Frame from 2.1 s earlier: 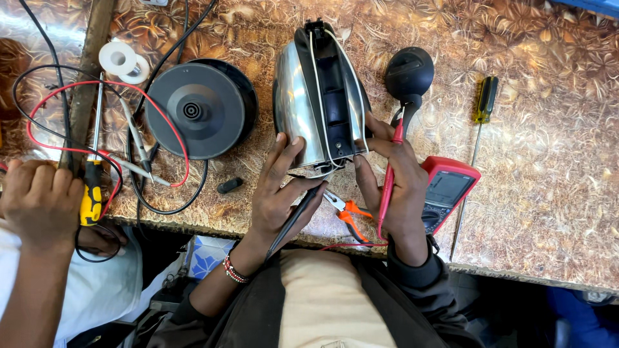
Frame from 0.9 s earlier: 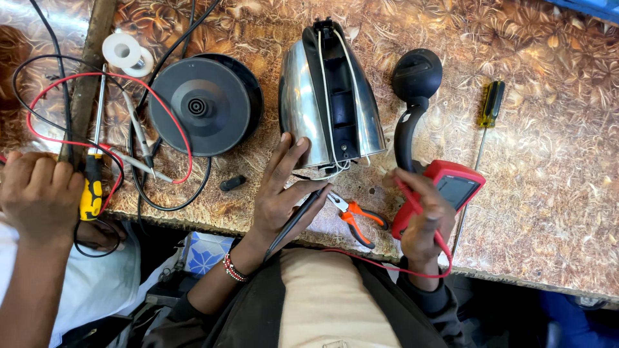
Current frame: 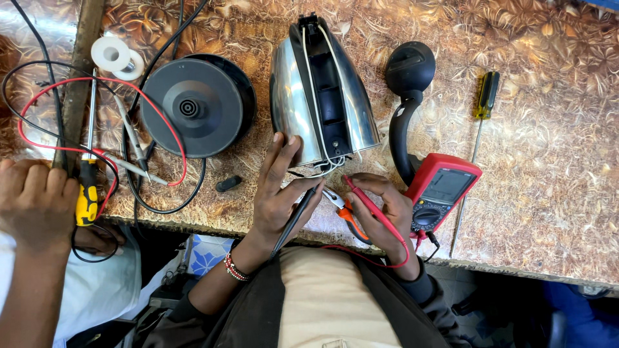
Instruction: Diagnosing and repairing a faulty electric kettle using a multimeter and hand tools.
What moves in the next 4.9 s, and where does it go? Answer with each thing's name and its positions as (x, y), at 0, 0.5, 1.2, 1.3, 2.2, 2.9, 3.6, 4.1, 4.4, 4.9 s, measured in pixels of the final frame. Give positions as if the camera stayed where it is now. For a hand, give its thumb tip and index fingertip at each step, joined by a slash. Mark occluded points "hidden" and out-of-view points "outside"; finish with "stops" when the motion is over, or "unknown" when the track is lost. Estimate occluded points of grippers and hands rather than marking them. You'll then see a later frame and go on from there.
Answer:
stainless steel kettle body: (322, 97) (322, 97) (323, 97) (323, 95) (325, 92) (326, 92) (321, 94) (313, 99) (320, 94) (306, 94)
red multimeter probe: (372, 207) (371, 204) (372, 201) (371, 198) (371, 195) (386, 206) (346, 144) (356, 140) (370, 147) (363, 187)
black multimeter probe: (296, 215) (296, 215) (297, 215) (297, 213) (297, 210) (298, 210) (255, 231) (277, 249) (277, 249) hidden
small black switch button: (228, 183) (228, 183) (228, 183) (228, 183) (228, 183) (228, 183) (228, 183) (232, 185) (235, 186) (279, 172)
left hand: (322, 182)/(319, 184) (325, 181)/(321, 183) (324, 179)/(323, 180) (323, 179)/(322, 181) (325, 173)/(324, 175) (326, 176)/(323, 176) (294, 214)/(291, 201) (244, 202)/(240, 182) (236, 191)/(233, 174) (280, 184)/(280, 167)
right hand: (352, 196)/(359, 182) (351, 193)/(358, 178) (348, 185)/(353, 172) (347, 184)/(354, 172) (349, 181)/(357, 170) (372, 188)/(371, 175) (325, 122)/(361, 80) (333, 119)/(373, 76) (348, 121)/(393, 84) (326, 160)/(360, 137)

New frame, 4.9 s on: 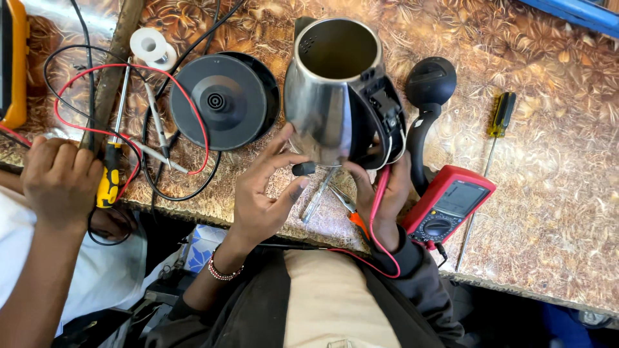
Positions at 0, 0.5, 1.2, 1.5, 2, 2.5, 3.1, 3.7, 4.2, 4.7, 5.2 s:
stainless steel kettle body: (336, 97) (342, 115) (349, 115) (349, 115) (349, 115) (347, 115) (344, 111) (345, 116) (344, 110) (346, 111) (357, 105)
red multimeter probe: (380, 191) (387, 212) hidden hidden hidden hidden hidden hidden hidden (367, 198) (367, 198)
small black switch button: (304, 168) (316, 176) (351, 201) (377, 215) (380, 213) (403, 171) (384, 170) (381, 174) (373, 168) (388, 159) (418, 136)
left hand: (304, 180)/(306, 163) (316, 186)/(311, 169) (352, 215)/(349, 188) (370, 226)/(377, 200) (362, 212)/(375, 202) (359, 189)/(373, 174) (363, 172)/(379, 175) (374, 180)/(363, 204) (364, 173)/(371, 181) (369, 168)/(380, 192) (405, 174)/(416, 154)
right hand: (346, 163)/(381, 142) (360, 200)/(379, 169) (425, 211)/(426, 198) (375, 229)/(382, 206) (386, 229)/(378, 210) (402, 189)/(414, 176) (381, 186)/(400, 177) (381, 188)/(396, 183) (376, 197)/(391, 174) (395, 164)/(405, 158) (428, 141)/(433, 138)

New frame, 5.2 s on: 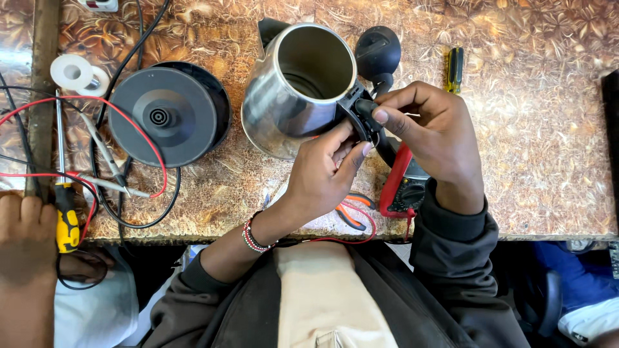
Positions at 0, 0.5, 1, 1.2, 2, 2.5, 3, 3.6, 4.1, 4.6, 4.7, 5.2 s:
stainless steel kettle body: (298, 92) (298, 92) (290, 97) (289, 97) (290, 98) (290, 98) (283, 99) (282, 99) (284, 101) (285, 101) (283, 102) (283, 107)
small black switch button: (367, 110) (367, 112) (349, 134) (347, 134) (348, 138) (349, 141) (329, 149) (327, 149) (328, 151) (329, 151) (328, 151) (348, 141)
black kettle lid with handle cover: (380, 75) (380, 75) (380, 75) (380, 75) (380, 75) (380, 75) (380, 75) (380, 75) (383, 77) (370, 64) (371, 53) (347, 49)
left hand: (362, 151)/(370, 129) (363, 148)/(365, 120) (351, 162)/(352, 136) (350, 162)/(353, 136) (347, 166)/(351, 144) (345, 167)/(350, 150) (325, 174)/(329, 169) (326, 179)/(331, 146) (330, 182)/(349, 135) (332, 183)/(349, 132) (329, 182)/(347, 134) (340, 167)/(360, 118)
right hand: (377, 113)/(382, 110) (379, 114)/(384, 111) (363, 135)/(360, 114) (357, 141)/(356, 111) (361, 135)/(348, 107) (370, 133)/(348, 108) (336, 154)/(337, 122) (387, 107)/(383, 92) (368, 123)/(389, 112) (391, 102)/(394, 78) (400, 94)/(396, 67) (402, 140)/(409, 93)

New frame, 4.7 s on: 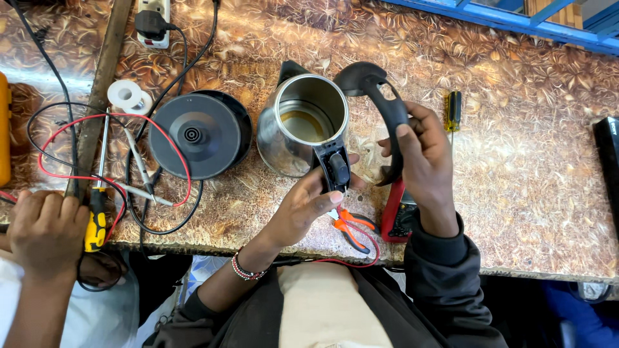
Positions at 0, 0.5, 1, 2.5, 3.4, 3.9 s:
stainless steel kettle body: (302, 126) (301, 130) (292, 139) (296, 135) (307, 146) (309, 138)
small black switch button: (338, 169) (355, 162) hidden (358, 163) (378, 156) hidden
black kettle lid with handle cover: (377, 92) (357, 86) (344, 129) (335, 135) (348, 134) (353, 136)
left hand: (337, 195)/(354, 157) (348, 183)/(366, 144) (339, 172)/(363, 147) (368, 177)/(374, 159) (323, 161)/(288, 43) (355, 165)/(333, 31)
right hand: (401, 126)/(398, 104) (400, 158)/(407, 122) (395, 189)/(391, 151) (357, 183)/(371, 158) (370, 175)/(388, 146) (377, 173)/(387, 133)

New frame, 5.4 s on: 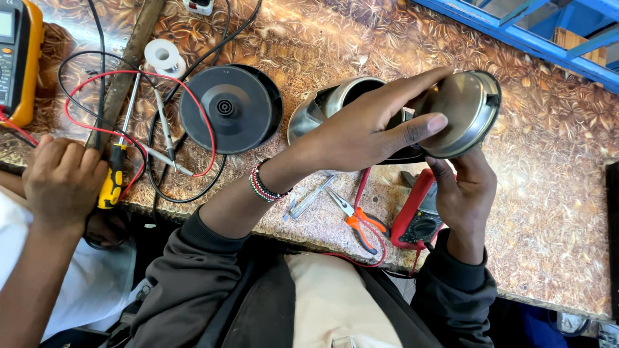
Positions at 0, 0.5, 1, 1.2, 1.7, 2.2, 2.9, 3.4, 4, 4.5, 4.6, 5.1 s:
stainless steel kettle body: (331, 111) (332, 110) (342, 133) (359, 146) (356, 148) (348, 113) (326, 108) (329, 133) (341, 135) (343, 135) (342, 136) (347, 137)
small black switch button: hidden hidden (427, 129) (423, 135) (416, 152) (414, 120) (367, 82) (324, 63) hidden hidden hidden hidden
black kettle lid with handle cover: (453, 121) (448, 114) (402, 115) (395, 122) (389, 128) (393, 89) (343, 64) (326, 76) (337, 78) (336, 82) stops
left hand: (439, 121)/(452, 67) (444, 115)/(452, 59) (400, 84)/(411, 42) (391, 83)/(394, 36) (393, 92)/(397, 65) (351, 120)/(358, 106) (390, 152)/(406, 127) (385, 129)/(395, 106) (371, 135)/(380, 90) (371, 138)/(376, 92) (372, 138)/(376, 92) (361, 106)/(374, 94)
right hand: (433, 155)/(437, 142) (429, 149)/(437, 126) (420, 153)/(432, 119) (416, 158)/(428, 124) (404, 179)/(394, 159) (417, 151)/(387, 151) (386, 108)/(374, 97) (377, 175)/(423, 122) (386, 170)/(410, 140) (388, 172)/(409, 143) (388, 171)/(408, 142) (383, 175)/(406, 145)

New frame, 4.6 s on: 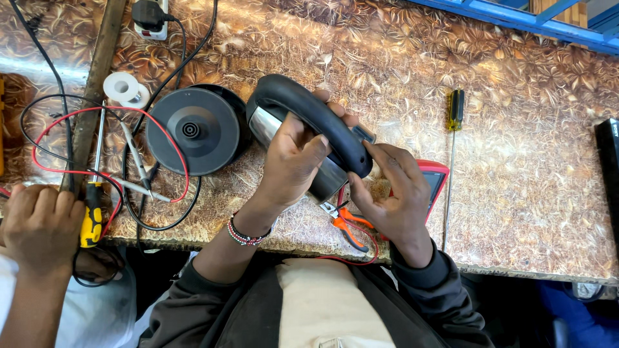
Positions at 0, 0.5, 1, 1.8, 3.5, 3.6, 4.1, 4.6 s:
stainless steel kettle body: (300, 145) (305, 146) (311, 143) (277, 127) (225, 106) (306, 163) hidden hidden
black kettle lid with handle cover: (283, 93) (282, 96) (285, 98) (275, 76) (242, 69) (284, 57) (266, 61) (247, 66)
left hand: (331, 142)/(326, 96) (313, 113)/(325, 99) (316, 109)/(321, 97) (303, 80)/(306, 93) (92, 168)/(121, 163) outside outside outside
right hand: (352, 174)/(366, 141) (349, 177)/(366, 145) (356, 183)/(373, 161) (334, 217)/(334, 212) (281, 134)/(271, 107) (192, 173)/(168, 152) (39, 113)/(50, 121) (27, 141)/(40, 142)

